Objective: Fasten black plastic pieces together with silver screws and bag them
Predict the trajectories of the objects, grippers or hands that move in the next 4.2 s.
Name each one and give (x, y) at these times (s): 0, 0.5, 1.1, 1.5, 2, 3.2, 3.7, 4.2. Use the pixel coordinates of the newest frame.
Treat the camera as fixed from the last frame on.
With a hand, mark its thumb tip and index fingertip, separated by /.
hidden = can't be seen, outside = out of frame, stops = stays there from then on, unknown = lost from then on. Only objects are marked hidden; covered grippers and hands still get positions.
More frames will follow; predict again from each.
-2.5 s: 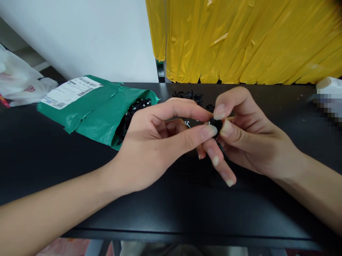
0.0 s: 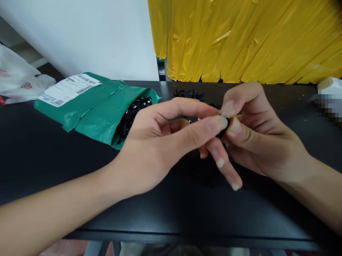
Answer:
black plastic piece assembly with screw: (223, 127) (218, 130) (222, 122) (216, 131) hidden hidden hidden hidden
left hand: (226, 130)/(239, 130) (211, 125)/(218, 140) (236, 136)/(230, 121) (230, 119)/(215, 127) (137, 100)/(123, 110) unknown
right hand: (225, 127)/(235, 120) (222, 126)/(229, 120) (222, 125)/(231, 118) (216, 122)/(216, 105) (217, 100)/(211, 92) (208, 112)/(203, 116) (204, 112)/(206, 118) (195, 153)/(198, 149)

